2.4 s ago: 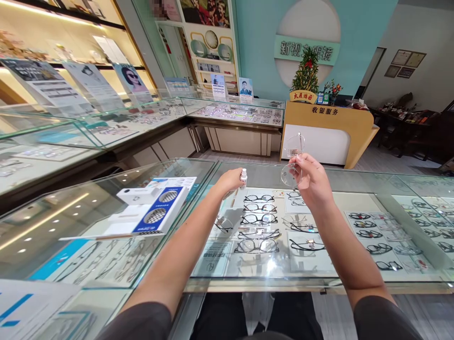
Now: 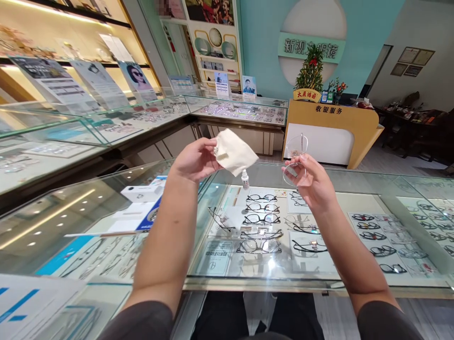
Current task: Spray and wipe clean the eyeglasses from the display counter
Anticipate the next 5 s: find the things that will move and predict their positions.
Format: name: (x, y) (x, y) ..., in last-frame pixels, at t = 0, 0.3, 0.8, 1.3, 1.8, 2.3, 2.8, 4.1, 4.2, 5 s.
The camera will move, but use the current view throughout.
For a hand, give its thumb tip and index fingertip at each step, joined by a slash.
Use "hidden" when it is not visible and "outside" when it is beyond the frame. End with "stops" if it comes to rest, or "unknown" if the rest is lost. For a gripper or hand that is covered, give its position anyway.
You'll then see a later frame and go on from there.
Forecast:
cream cleaning cloth: (235, 152) (278, 171) (282, 178) (279, 180) (279, 183) (278, 182) (280, 179) (269, 171) stops
thin silver-rimmed eyeglasses: (295, 161) (298, 157) (294, 156) (290, 158) (286, 159) (283, 159) (285, 160) (276, 171) stops
left hand: (225, 145)/(225, 144) (269, 163)/(264, 164) (279, 166)/(273, 174) (284, 167)/(278, 188) (295, 182)/(285, 181) (297, 182)/(287, 183) (283, 166)/(281, 183) (278, 168)/(276, 167) (281, 174)/(275, 168) (284, 175)/(274, 171)
right hand: (298, 155)/(300, 162) (297, 154)/(297, 162) (291, 158)/(294, 166) (288, 164)/(291, 169) (288, 166)/(289, 171) (287, 164)/(289, 172) (288, 162)/(289, 169) (279, 176)/(283, 183) (279, 177)/(282, 183) (274, 183)/(277, 188)

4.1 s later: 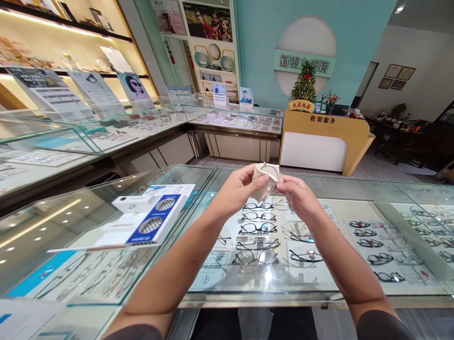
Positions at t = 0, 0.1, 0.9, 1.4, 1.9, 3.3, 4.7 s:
cream cleaning cloth: (265, 180) (266, 181) (265, 183) (254, 176) (227, 171) (225, 163) (229, 171)
thin silver-rimmed eyeglasses: (272, 179) (272, 180) (272, 183) (270, 179) (277, 181) (276, 154) (275, 151)
left hand: (274, 177)/(272, 176) (277, 183)/(271, 177) (280, 184)/(270, 180) (254, 161)/(257, 178) (252, 174)/(239, 177) (266, 165)/(247, 144) (264, 165)/(242, 146)
right hand: (275, 185)/(279, 191) (275, 186)/(279, 192) (270, 191)/(273, 196) (277, 187)/(281, 193) (288, 184)/(292, 193) (291, 174)/(301, 153) (291, 166)/(298, 148)

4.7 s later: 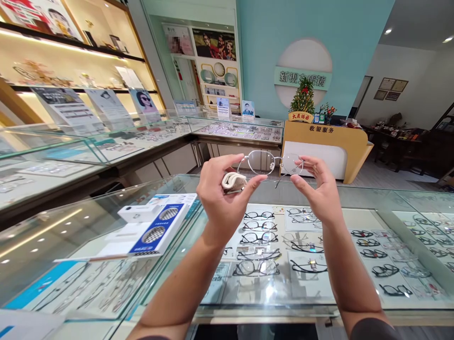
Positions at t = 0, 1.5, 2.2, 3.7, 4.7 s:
cream cleaning cloth: (233, 181) (236, 176) (239, 181) (237, 182) (241, 187)
left hand: (265, 175)/(245, 159) (268, 176)/(245, 149) (268, 173)/(245, 150) (266, 173)/(244, 150) (266, 176)/(244, 154)

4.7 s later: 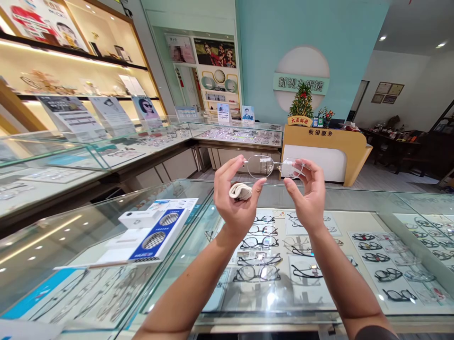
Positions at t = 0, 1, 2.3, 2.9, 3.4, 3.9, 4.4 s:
cream cleaning cloth: (240, 192) (239, 187) (241, 189) (239, 190) (238, 189) (231, 184) (253, 189)
thin silver-rimmed eyeglasses: (275, 166) (272, 169) (274, 171) (274, 173) (273, 173) (269, 170) (273, 186)
left hand: (265, 180)/(243, 159) (265, 176)/(239, 159) (268, 180)/(241, 162) (270, 179)/(241, 167) (269, 180)/(240, 168) (262, 175)/(236, 160) (265, 176)/(270, 171)
right hand: (285, 178)/(299, 161) (282, 182)/(298, 165) (307, 169)/(303, 169) (304, 167)/(301, 173) (303, 167)/(300, 174) (298, 171)/(298, 176) (279, 194)/(275, 177)

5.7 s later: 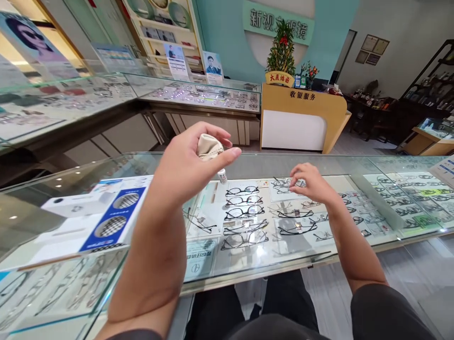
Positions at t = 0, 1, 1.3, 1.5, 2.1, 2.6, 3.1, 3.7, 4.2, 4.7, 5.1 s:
cream cleaning cloth: (209, 147) (225, 158) (226, 158) (227, 159) (211, 155) (214, 144) hidden hidden hidden (222, 147) (258, 157)
thin silver-rimmed eyeglasses: (286, 185) (291, 199) stops
dark round-rimmed eyeglasses with tag: hidden (283, 190) (284, 190) (284, 190) (282, 154) (260, 157) (255, 149) (262, 150) (265, 155) (273, 142) (273, 143)
left hand: (244, 151)/(230, 142) (248, 166)/(237, 158) (248, 165)/(236, 158) (247, 166)/(236, 159) (238, 158)/(233, 163) (258, 161)/(252, 164) (260, 159)/(246, 161) (249, 151)/(245, 158) (218, 139)/(223, 142) (238, 144)/(245, 138) (263, 162)/(267, 158)
right hand: (290, 187)/(292, 190) (290, 199)/(290, 200) (294, 190)/(289, 191) (294, 190)/(289, 194) (276, 162)/(283, 163) (265, 158)/(255, 155) (261, 152)/(259, 150) (262, 151)/(267, 156) (270, 153)/(275, 157) (274, 141)/(280, 146) (274, 141)/(279, 148)

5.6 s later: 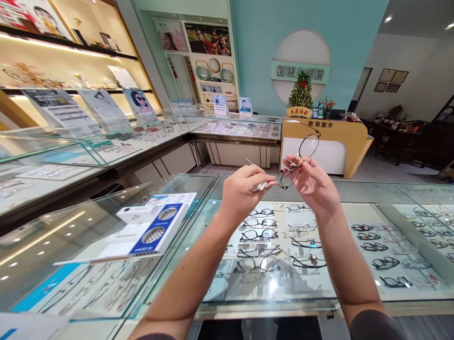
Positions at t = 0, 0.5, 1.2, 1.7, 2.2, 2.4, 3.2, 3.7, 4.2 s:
small white spray bottle: (242, 195) (242, 195) (242, 195) (241, 194) (231, 161) (220, 168) (236, 178) (250, 186) (224, 163)
cream cleaning cloth: (260, 186) (239, 200) (227, 208) (226, 211) stops
dark round-rimmed eyeglasses with tag: (299, 161) (313, 153) (307, 160) (303, 162) (288, 168) (277, 174) (261, 185) (275, 172) (280, 170)
left hand: (278, 182)/(275, 180) (236, 165)/(235, 168) (238, 202)/(227, 203) (248, 198)/(243, 194) (233, 150)/(237, 157) (204, 140)/(231, 172) (251, 165)/(247, 187) (272, 177)/(254, 193) (229, 169)/(227, 170)
right hand: (299, 160)/(300, 166) (317, 154)/(317, 158) (310, 158)/(310, 163) (306, 159)/(306, 165) (287, 168)/(291, 173) (271, 175)/(278, 180) (256, 185)/(263, 189) (274, 171)/(278, 178) (280, 168)/(284, 174)

